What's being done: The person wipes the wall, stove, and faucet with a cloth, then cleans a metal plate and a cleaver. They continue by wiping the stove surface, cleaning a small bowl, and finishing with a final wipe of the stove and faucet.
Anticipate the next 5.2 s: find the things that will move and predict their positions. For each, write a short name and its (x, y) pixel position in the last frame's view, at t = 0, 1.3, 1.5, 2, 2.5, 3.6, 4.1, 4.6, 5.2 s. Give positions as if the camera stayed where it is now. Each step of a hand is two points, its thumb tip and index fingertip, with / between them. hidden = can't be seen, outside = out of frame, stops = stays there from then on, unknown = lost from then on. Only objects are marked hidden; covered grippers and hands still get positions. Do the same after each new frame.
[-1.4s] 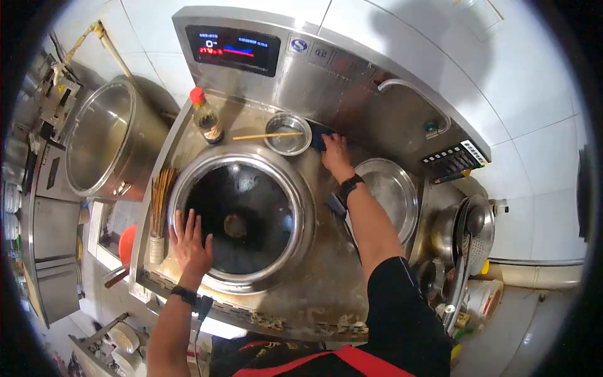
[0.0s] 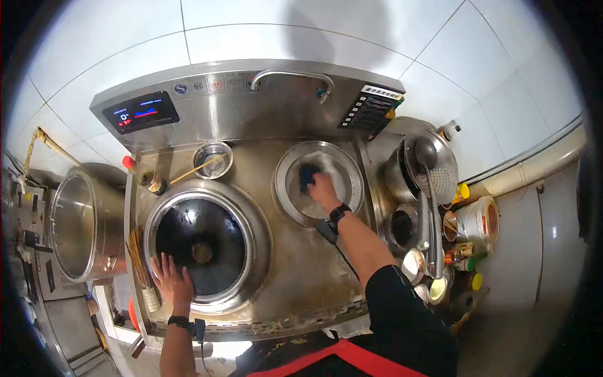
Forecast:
dark blue cloth: (307, 176) (276, 148) (275, 144) (302, 143) (320, 140) (347, 149) (360, 216) (344, 252) (344, 239)
right hand: (311, 185)/(315, 174) (282, 146)/(284, 141) (269, 157)/(281, 158) (316, 138)/(319, 142) (334, 139)/(338, 148) (349, 149)/(340, 160) (348, 224)/(358, 215) (321, 248)/(328, 239) (347, 261)/(344, 247)

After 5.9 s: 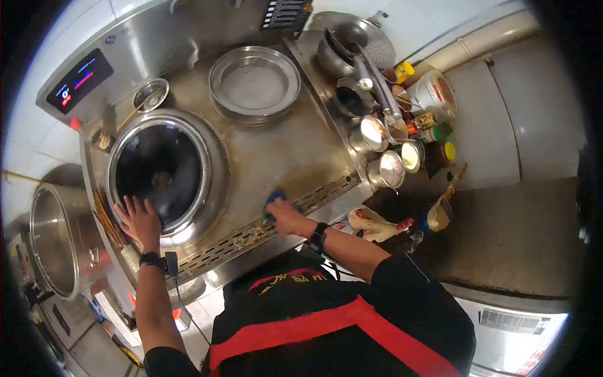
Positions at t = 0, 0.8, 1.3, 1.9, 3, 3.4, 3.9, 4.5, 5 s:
dark blue cloth: (275, 202) (261, 85) (240, 99) (280, 135) (268, 168) (277, 185) (275, 178) (274, 170) (288, 153)
left hand: (145, 202)/(132, 196) (161, 173)/(146, 162) (219, 101)/(216, 95) (286, 141)/(283, 145) (268, 156)/(270, 151) (259, 207)/(272, 188) (262, 197)/(261, 190) (275, 182)/(272, 181) (273, 149)/(275, 147)
right hand: (277, 220)/(271, 211) (255, 91)/(256, 85) (239, 102)/(240, 102) (270, 137)/(273, 139) (277, 168)/(260, 170) (275, 185)/(266, 182) (258, 205)/(257, 194) (280, 170)/(282, 163) (307, 138)/(307, 134)

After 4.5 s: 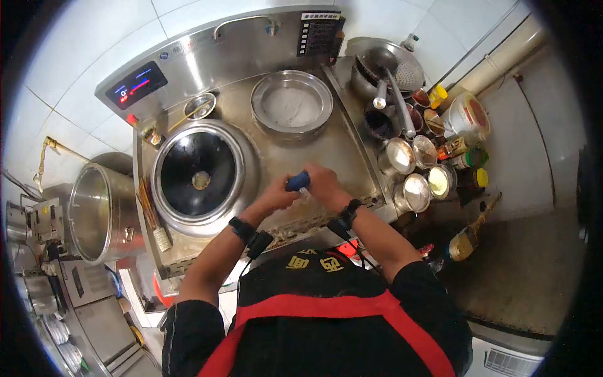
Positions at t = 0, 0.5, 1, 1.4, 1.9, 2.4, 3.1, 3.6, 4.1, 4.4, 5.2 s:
dark blue cloth: (298, 181) (311, 167) (314, 149) (295, 153) (327, 75) (337, 64) (341, 66) (360, 58) (346, 64) (340, 75) (354, 86)
left hand: (296, 191)/(296, 191) (297, 161)/(300, 160) (289, 141)/(287, 137) (288, 143)/(288, 148) (331, 72)/(323, 63) (347, 80)/(346, 69) (348, 83)/(350, 74) (366, 68)/(366, 65) (345, 74)/(346, 69) (343, 90)/(345, 84) (355, 103)/(355, 98)
right hand: (304, 181)/(306, 175) (329, 154)/(330, 151) (344, 129)/(341, 127) (327, 143)/(322, 137) (356, 173)/(356, 173) (348, 173)/(351, 172) (350, 171)/(353, 166) (349, 167)/(353, 162) (349, 173)/(353, 169) stops

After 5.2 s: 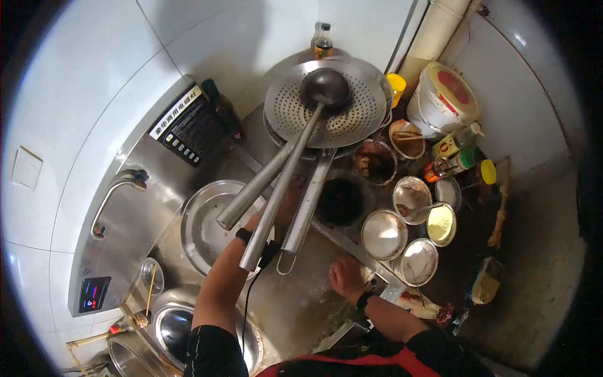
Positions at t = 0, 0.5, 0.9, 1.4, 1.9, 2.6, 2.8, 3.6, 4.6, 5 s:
dark blue cloth: (280, 173) (299, 193) (298, 190) (297, 187) (333, 158) (304, 191) (305, 206) (329, 210) (340, 205) (337, 200)
round container of dark sauce: (340, 202) (340, 202) (340, 202) (340, 202) (340, 202) (340, 202) (340, 203) (317, 171) stops
left hand: (294, 193)/(292, 184) (311, 167)/(307, 155) (302, 151)/(295, 134) (283, 179)/(284, 179) (324, 156)/(329, 149) (307, 209)/(306, 196) (311, 221)/(309, 211) (326, 219)/(324, 209) (344, 229)/(345, 211) (352, 221)/(349, 198)
right hand: (333, 271)/(335, 268) (333, 270)/(335, 266) (334, 270)/(336, 265) (333, 272)/(335, 267) (331, 276)/(333, 268) (338, 234)/(334, 234) (342, 224)/(338, 221) (342, 226)/(332, 225) (371, 271)/(362, 272) (381, 254)/(372, 253)

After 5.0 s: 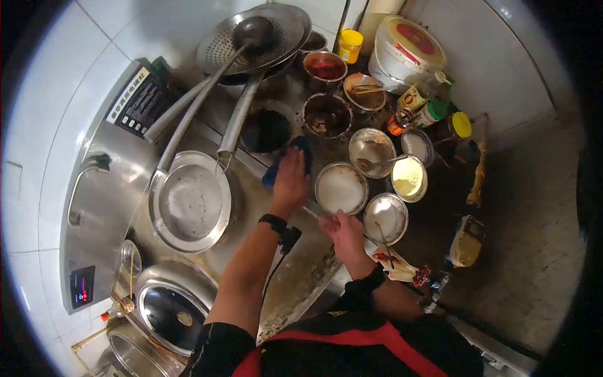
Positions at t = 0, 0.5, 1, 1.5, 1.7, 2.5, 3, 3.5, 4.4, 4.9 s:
dark blue cloth: (290, 157) (288, 159) (290, 165) (318, 212) (309, 203) (343, 193) (344, 198) (363, 210) (332, 287) (291, 330)
steel bowl of white seasoning: (341, 188) (345, 191) (384, 190) (332, 173) (317, 163) (308, 157) stops
steel bowl of white powder with spoon: (385, 219) (385, 219) (385, 219) (385, 219) (385, 219) (385, 219) (380, 214) (414, 243) (386, 223) (386, 218)
left hand: (308, 179)/(302, 154) (305, 181)/(298, 158) (306, 188)/(301, 168) (332, 231)/(339, 212) (318, 216)/(320, 195) (346, 215)/(348, 194) (349, 212)/(352, 190) (372, 219)/(377, 201) (339, 309)/(342, 304) (280, 323)/(284, 317)
right hand: (341, 211)/(332, 211) (354, 219)/(347, 217) (395, 214)/(385, 211) (350, 193)/(342, 192) (329, 185)/(326, 183) (368, 218)/(362, 216) (388, 237)/(385, 235) (420, 263)/(414, 262) (398, 237)/(393, 238) (360, 269)/(352, 272)

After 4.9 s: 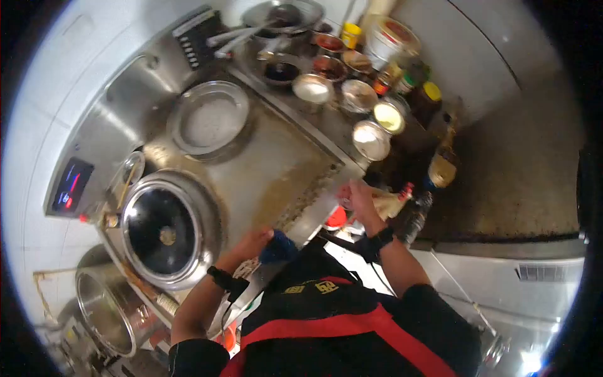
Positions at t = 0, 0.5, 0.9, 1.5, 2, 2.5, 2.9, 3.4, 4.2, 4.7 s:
dark blue cloth: (279, 248) (209, 115) (207, 111) (188, 122) (235, 164) (239, 175) (232, 160) (261, 177) (252, 157) hidden
left hand: (270, 236)/(273, 234) (171, 136)/(172, 137) (191, 203)/(193, 204) (198, 142)/(196, 142) (221, 155)/(229, 158) (226, 156)/(239, 155) (224, 156)/(224, 153) (240, 174)/(243, 159) (241, 174)/(241, 162) (251, 179)/(249, 168)
right hand: (350, 178)/(343, 184) (267, 149)/(264, 158) (214, 122)/(216, 120) (188, 104)/(194, 111) (238, 140)/(245, 139) (232, 142)/(236, 144) (233, 152)/(225, 158) (241, 184)/(242, 183) (249, 170)/(242, 167) (254, 192)/(246, 188)

